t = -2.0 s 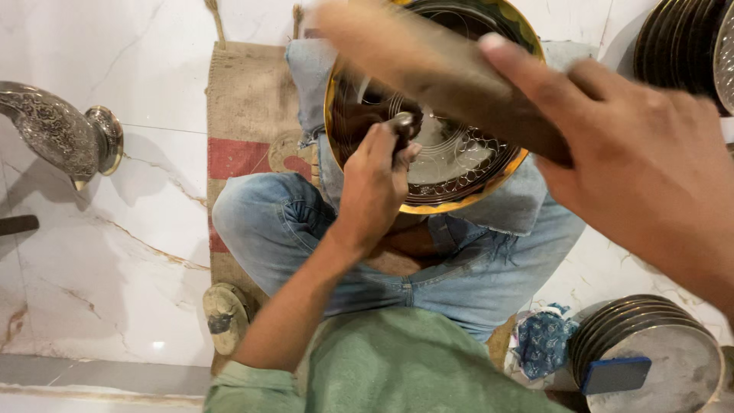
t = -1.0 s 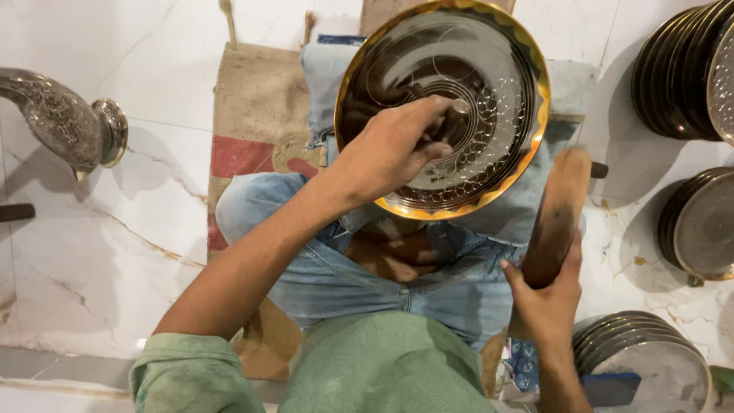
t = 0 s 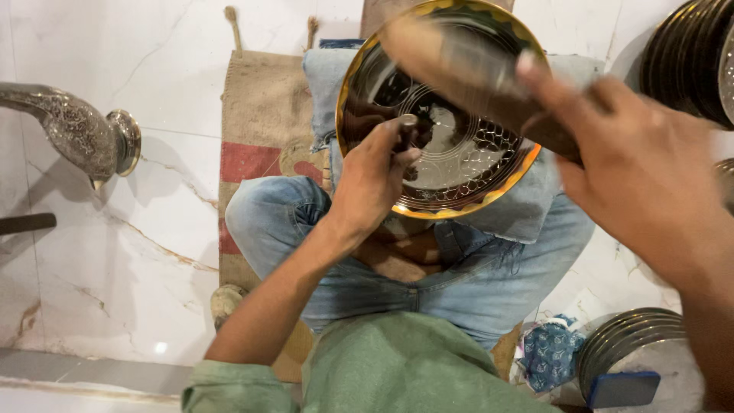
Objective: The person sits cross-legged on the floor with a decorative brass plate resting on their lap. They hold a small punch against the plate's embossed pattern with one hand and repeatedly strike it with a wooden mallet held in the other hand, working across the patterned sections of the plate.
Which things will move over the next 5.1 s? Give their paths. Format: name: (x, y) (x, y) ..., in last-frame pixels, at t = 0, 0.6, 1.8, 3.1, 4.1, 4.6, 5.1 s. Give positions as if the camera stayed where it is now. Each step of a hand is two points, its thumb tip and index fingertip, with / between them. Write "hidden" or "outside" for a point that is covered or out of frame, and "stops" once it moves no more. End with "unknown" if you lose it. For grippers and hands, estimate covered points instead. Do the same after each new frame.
wooden mallet: (528, 112) (550, 185) (493, 315) (513, 298) (551, 82) (556, 138) (541, 239)
small metal punch: (406, 133) (359, 170) (378, 162) (480, 209) (383, 161) (436, 146) (480, 192)
left hand: (406, 155)/(407, 123) (379, 160)/(360, 145) (403, 158)/(385, 151) (456, 217)/(497, 212) (409, 166)/(388, 151) (426, 168)/(445, 136) (457, 201)/(488, 185)
right hand: (560, 158)/(523, 86) (533, 181)/(461, 142) (495, 177)/(517, 158) (478, 313)/(499, 293) (505, 132)/outside (582, 188)/(573, 115) (519, 257)/(567, 222)

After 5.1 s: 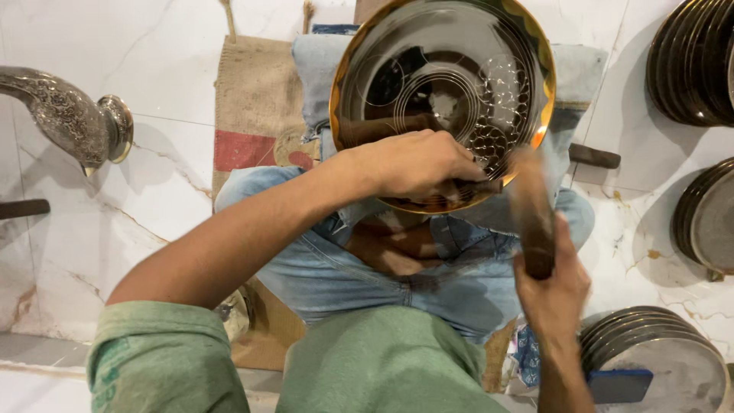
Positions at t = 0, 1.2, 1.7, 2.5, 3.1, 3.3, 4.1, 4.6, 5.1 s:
wooden mallet: (537, 235) (487, 101) (540, 173) (535, 285) (540, 262) (580, 209) (540, 101) (553, 223) (551, 252)
small metal punch: (476, 187) (380, 142) (342, 153) (478, 187) (466, 169) (394, 142) (409, 142) (469, 188) (481, 183)
left hand: (453, 196)/(484, 179) (400, 153)/(382, 130) (373, 142)/(356, 130) (456, 199)/(496, 183) (463, 175)/(484, 151) (424, 155)/(405, 126) (419, 161)/(413, 132) (454, 203)/(476, 182) (461, 202)/(500, 180)
right hand: (515, 253)/(565, 219) (520, 136)/(440, 44) (542, 188)/(474, 124) (520, 288)/(536, 268) (523, 273)/(551, 233) (530, 250)/(591, 201) (555, 134)/(531, 50) (527, 246)/(575, 205) (507, 269)/(565, 246)

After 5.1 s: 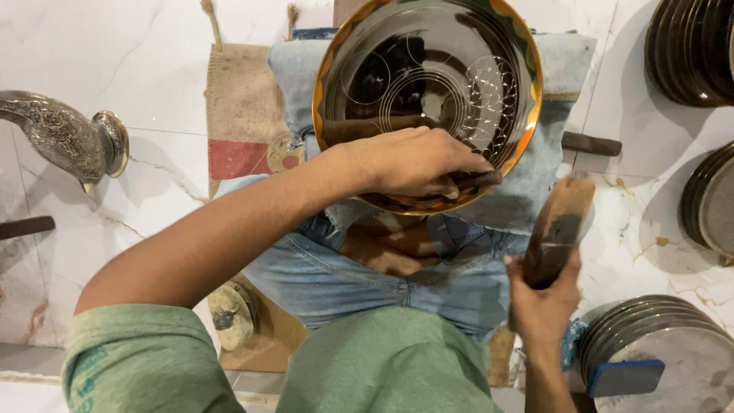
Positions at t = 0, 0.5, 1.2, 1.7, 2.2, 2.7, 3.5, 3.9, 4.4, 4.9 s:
wooden mallet: (553, 244) (552, 215) (491, 60) (516, 95) (586, 194) (564, 255) (597, 158) (513, 97) (519, 120) (564, 111)
small metal punch: (476, 179) (464, 172) (376, 161) (401, 143) (456, 171) (483, 156) (458, 146) (382, 160) (377, 172) (429, 141)
left hand: (456, 198)/(495, 175) (447, 185)/(487, 157) (398, 164)/(375, 149) (416, 161)/(406, 131) (450, 191)/(476, 165) (464, 181)/(501, 147) (449, 168)/(471, 134) (408, 163)/(386, 148) (401, 162)/(380, 151) (426, 160)/(443, 125)
right hand: (509, 262)/(568, 237) (535, 233)/(578, 193) (498, 121)/(510, 15) (536, 130)/(519, 35) (544, 225)/(597, 187) (514, 269)/(576, 243) (565, 206)/(626, 130) (565, 154)/(533, 65) (509, 126)/(442, 44) (569, 158)/(589, 91)

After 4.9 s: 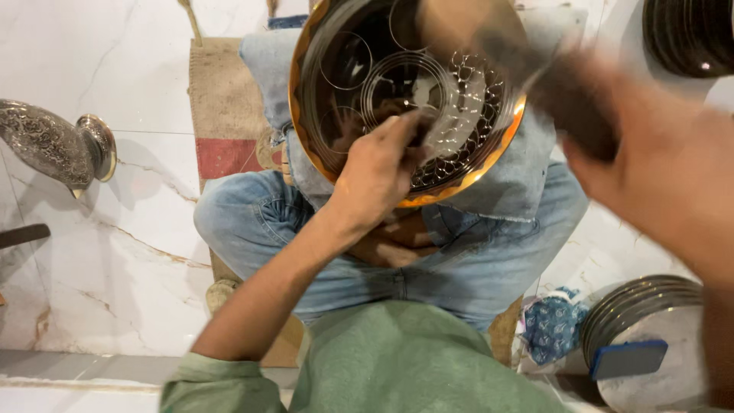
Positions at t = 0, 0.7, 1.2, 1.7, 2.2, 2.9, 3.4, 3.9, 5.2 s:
wooden mallet: (556, 92) (583, 210) (584, 218) (620, 154) (483, 77) (481, 93) (512, 79) (576, 144) (582, 78)
small metal punch: (419, 130) (466, 166) (467, 139) (460, 135) (387, 126) (362, 147) (395, 120) (441, 127) (416, 106)
left hand: (417, 149)/(432, 112) (444, 183)/(472, 159) (447, 160)/(486, 124) (450, 157)/(483, 120) (407, 139)/(391, 118) (391, 144)/(366, 133) (412, 134)/(400, 113) (439, 148)/(445, 118) (423, 126)/(427, 85)
right hand: (564, 141)/(581, 69) (527, 221)/(592, 198) (526, 238)/(583, 214) (560, 194)/(642, 145) (561, 145)/(500, 43) (535, 121)/(439, 42) (563, 127)/(516, 40) (556, 185)/(599, 115) (575, 129)/(587, 54)

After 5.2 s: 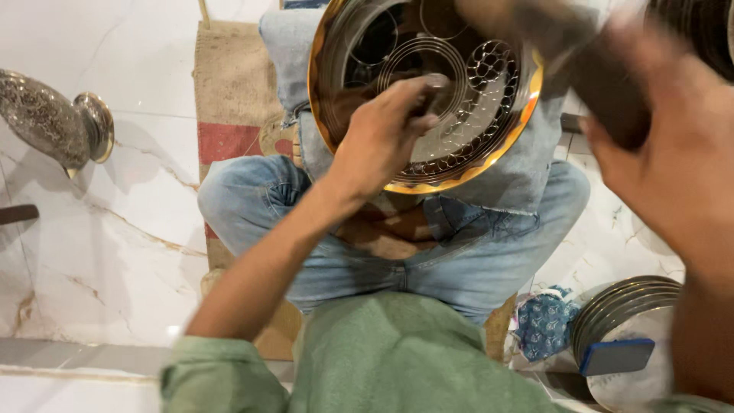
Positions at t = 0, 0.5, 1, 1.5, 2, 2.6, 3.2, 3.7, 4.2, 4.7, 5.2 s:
wooden mallet: (591, 75) (544, 111) (509, 95) (558, 100) (568, 146) (652, 129) (531, 121) (585, 188) (496, 220) (502, 246) (502, 246)
small metal punch: (424, 99) (376, 132) (374, 141) (425, 104) (440, 117) (458, 94) (377, 131) (288, 112) (312, 121) (290, 169) (338, 112)
left hand: (429, 119)/(437, 77) (401, 130)/(379, 119) (395, 124)/(377, 114) (430, 118)/(425, 97) (439, 130)/(442, 96) (449, 121)/(465, 83) (396, 125)/(376, 107) (300, 114)/(289, 100) (325, 117)/(317, 105) (313, 162)/(297, 156) (367, 125)/(351, 96)
right hand: (580, 126)/(597, 51) (554, 120)/(454, 56) (530, 108)/(438, 51) (586, 132)/(569, 45) (565, 172)/(598, 111) (587, 150)/(693, 93) (523, 101)/(419, 33) (538, 204)/(598, 173) (469, 220)/(529, 184) outside (488, 256)/(542, 211)

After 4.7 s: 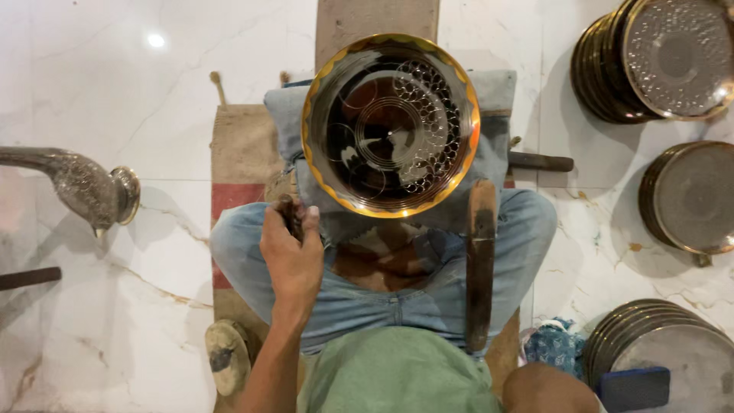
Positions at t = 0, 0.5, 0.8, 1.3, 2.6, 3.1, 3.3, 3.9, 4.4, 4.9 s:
wooden mallet: (481, 266) (481, 266) (500, 271) (525, 113) (547, 162) (558, 228) (549, 239) (530, 221) (539, 187) (462, 87)
small metal punch: (291, 218) (329, 164) (401, 143) (411, 152) (434, 175) (412, 118) (448, 145) (462, 177) (441, 150) (384, 142)
left hand: (311, 210)/(297, 207) (355, 173)/(339, 151) (415, 165)/(404, 126) (416, 172)/(414, 132) (424, 197)/(436, 168) (420, 146)/(421, 97) (437, 168)/(461, 127) (440, 191)/(477, 171) (428, 167)/(453, 137) (401, 156)/(388, 130)
right hand: outside (478, 287)/(519, 238) (476, 296)/(519, 260) (534, 160)/(575, 82) (520, 215)/(553, 158) (519, 267)/(579, 231) (506, 262)/(559, 230) (510, 257)/(559, 215) (532, 225)/(559, 165) (515, 148)/(457, 78)

